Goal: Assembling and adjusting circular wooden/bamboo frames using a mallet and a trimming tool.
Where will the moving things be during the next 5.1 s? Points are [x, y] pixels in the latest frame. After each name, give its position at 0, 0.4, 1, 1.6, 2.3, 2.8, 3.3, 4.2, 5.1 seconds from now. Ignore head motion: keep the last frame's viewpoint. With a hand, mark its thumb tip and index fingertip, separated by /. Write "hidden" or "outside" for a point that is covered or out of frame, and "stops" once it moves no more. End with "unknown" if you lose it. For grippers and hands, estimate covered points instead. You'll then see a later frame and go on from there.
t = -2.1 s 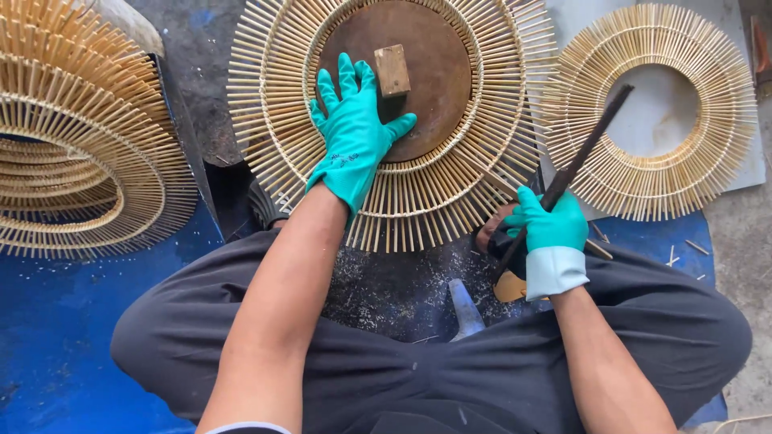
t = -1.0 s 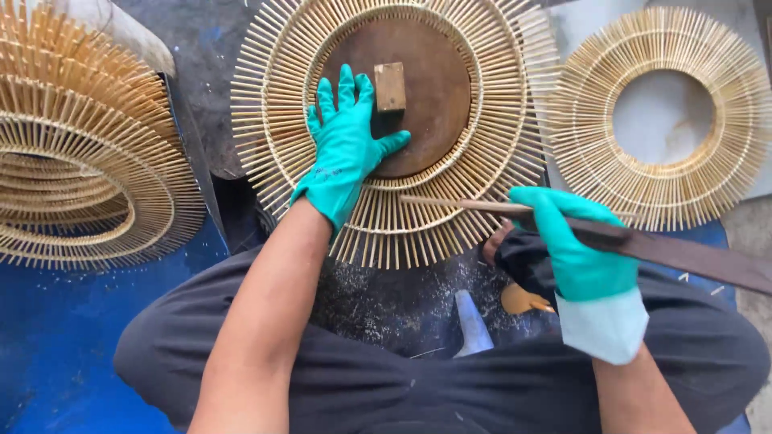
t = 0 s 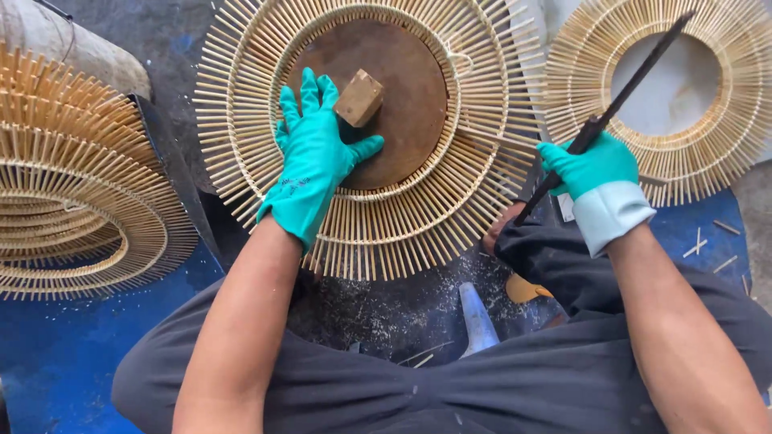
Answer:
large round bamboo spoke frame: [369, 102] [367, 103] [370, 97] [360, 89] [366, 87] stops
brown wooden turntable disc with block: [365, 105] [359, 106] [363, 97] [354, 89] [361, 86] [362, 91] [361, 87] stops
long dark trimming knife: [601, 123] [637, 113] [594, 113] [629, 99] [593, 109] [611, 107] [598, 110] [606, 118] [610, 109]
thin bamboo stick: [549, 153] [564, 143] [547, 148] [569, 127] [549, 147] [558, 140] stops
left hand: [381, 150]/[323, 76] [355, 151]/[328, 77] [376, 137]/[325, 56] [355, 130]/[315, 52] [379, 135]/[331, 46] [378, 137]/[335, 59] stops
right hand: [544, 146]/[559, 153] [559, 144]/[575, 154] [542, 140]/[555, 149] [561, 127]/[574, 138] [541, 138]/[556, 146] [552, 130]/[564, 140] [542, 139]/[558, 150] [551, 136]/[561, 142] [555, 133]/[562, 142]

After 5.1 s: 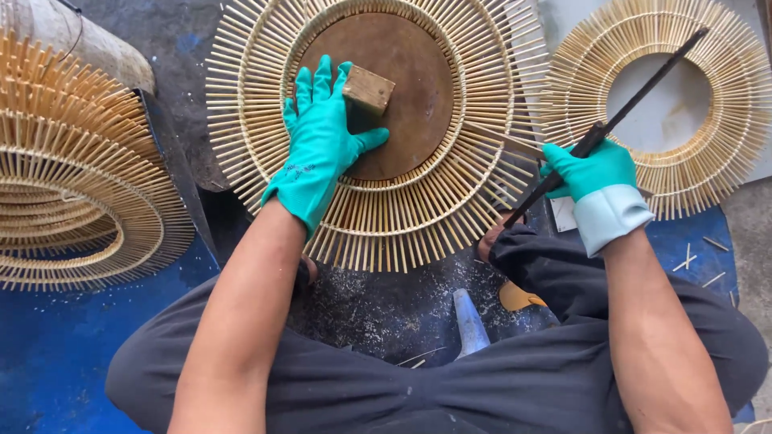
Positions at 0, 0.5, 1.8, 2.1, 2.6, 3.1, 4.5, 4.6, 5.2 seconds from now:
large round bamboo spoke frame: [376, 96] [378, 98] [374, 103] [367, 98] [369, 96] [366, 98] [384, 150] [383, 151] [374, 170]
brown wooden turntable disc with block: [372, 96] [374, 96] [371, 104] [363, 97] [365, 97] [363, 100] [382, 152] [381, 151] [371, 176]
long dark trimming knife: [603, 129] [607, 132] [618, 222] [608, 190] [624, 200] [626, 193] hidden hidden hidden
thin bamboo stick: [549, 157] [555, 160] [511, 209] [505, 168] [513, 176] [518, 177] hidden hidden hidden
left hand: [383, 144]/[345, 66] [386, 145]/[347, 65] [376, 150]/[340, 76] [383, 150]/[335, 76] [377, 155]/[340, 80] [383, 155]/[342, 83] [287, 123]/[286, 134] [306, 102]/[289, 117] [348, 83]/[323, 94]
right hand: [551, 149]/[557, 158] [549, 151]/[559, 159] [533, 187]/[522, 180] [533, 167]/[521, 158] [520, 195]/[520, 169] [539, 170]/[530, 163] unknown

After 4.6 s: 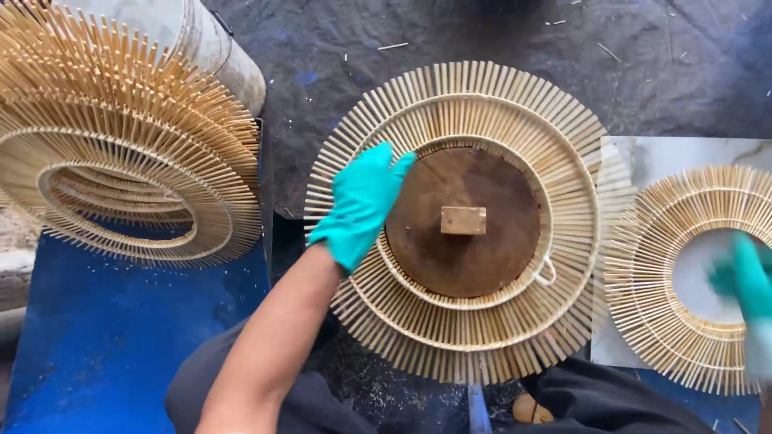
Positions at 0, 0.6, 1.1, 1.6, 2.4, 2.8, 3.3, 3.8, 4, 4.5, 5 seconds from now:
large round bamboo spoke frame: [466, 222] [447, 233] [436, 214] [436, 227] [448, 217] [458, 226] [448, 222] [460, 216] [460, 211] [467, 241] [464, 231]
brown wooden turntable disc with block: [463, 222] [441, 235] [434, 218] [427, 231] [441, 220] [454, 227] [447, 224] [457, 219] [457, 214] [465, 244] [463, 234]
left hand: [408, 157]/[386, 162] [449, 147]/[421, 148] [357, 167]/[344, 164] [399, 203]/[397, 196] [372, 199]/[363, 192] [393, 242]/[359, 200] [374, 249]/[354, 220] [379, 265]/[375, 245] [407, 292]/[405, 272] [388, 245]/[370, 235] [388, 247]/[378, 248]

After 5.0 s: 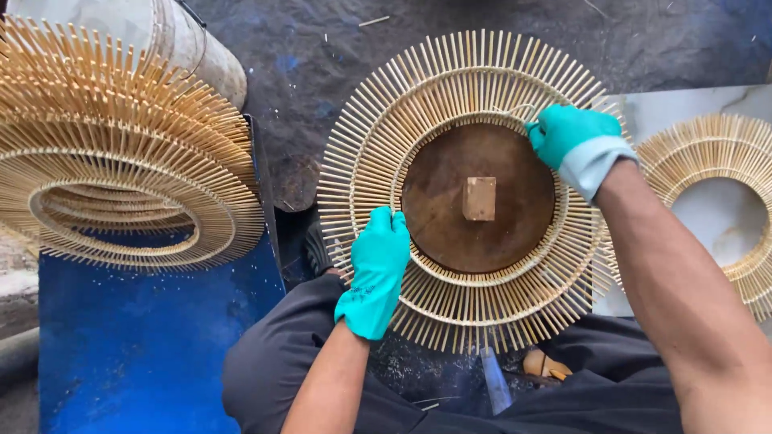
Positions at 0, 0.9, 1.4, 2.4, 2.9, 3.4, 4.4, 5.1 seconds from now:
large round bamboo spoke frame: [478, 194] [466, 196] [476, 188] [486, 190] [484, 173] [483, 189] [171, 315] [463, 200]
brown wooden turntable disc with block: [479, 198] [473, 208] [481, 195] [475, 189] [472, 174] [461, 174] stops
left hand: [398, 217]/[388, 219] [385, 202]/[375, 196] [400, 212]/[376, 194] [393, 172]/[372, 151] [420, 116]/[418, 121] [502, 319]/[505, 280] outside [312, 232]/[309, 218]
right hand: [533, 129]/[549, 135] [414, 130]/[449, 114] [432, 113]/[475, 101] [597, 184]/[598, 215] [560, 126]/[580, 146] [633, 232]/[619, 239] [685, 288]/[646, 263] [603, 227]/[604, 228]

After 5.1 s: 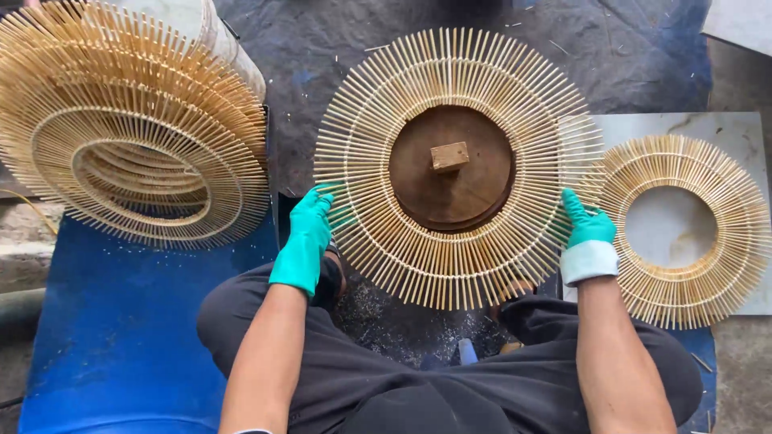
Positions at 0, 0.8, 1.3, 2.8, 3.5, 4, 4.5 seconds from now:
large round bamboo spoke frame: [456, 169] [454, 158] [456, 159] [446, 174] [454, 137] [458, 74] [492, 103]
brown wooden turntable disc with block: [451, 163] [451, 163] [446, 164] [437, 180] [439, 140] [406, 66] [428, 87]
long dark trimming knife: hidden hidden hidden hidden hidden [556, 315] [557, 343]
left hand: [330, 193]/[329, 182] [401, 191]/[381, 144] [411, 193]/[399, 146] [395, 216]/[395, 153] [442, 201]/[411, 142] [434, 148]/[413, 96] [474, 163]/[450, 120]
right hand: [568, 192]/[571, 197] [561, 184]/[563, 187] [562, 186]/[562, 189] [471, 217]/[492, 179] [670, 206]/[676, 188] [542, 350]/[534, 371] [534, 324]/[518, 341]

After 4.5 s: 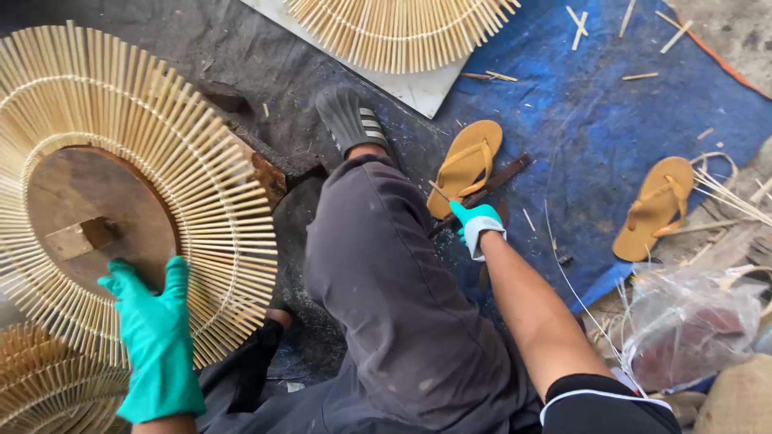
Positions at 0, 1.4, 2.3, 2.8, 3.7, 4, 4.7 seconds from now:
large round bamboo spoke frame: [106, 211] [138, 293] [143, 295] [164, 282] [146, 289] [153, 292] [145, 301]
brown wooden turntable disc with block: [100, 225] [117, 311] [120, 319] [146, 299] [125, 310] [137, 312] [128, 322]
long dark trimming knife: [482, 193] [372, 194] [321, 160] [379, 197] [383, 264] [385, 261] [388, 278]
left hand: [182, 264]/[117, 263] [221, 309]/[140, 317] [226, 312]/[141, 326] [233, 300]/[159, 310] [232, 303]/[144, 316] [231, 306]/[142, 317] [217, 302]/[141, 325]
right hand: [452, 203]/[462, 225] [316, 212]/[308, 193] [293, 194]/[308, 192] [337, 202]/[337, 188] [355, 268]/[350, 248] [347, 268]/[341, 251] [352, 272]/[349, 260]

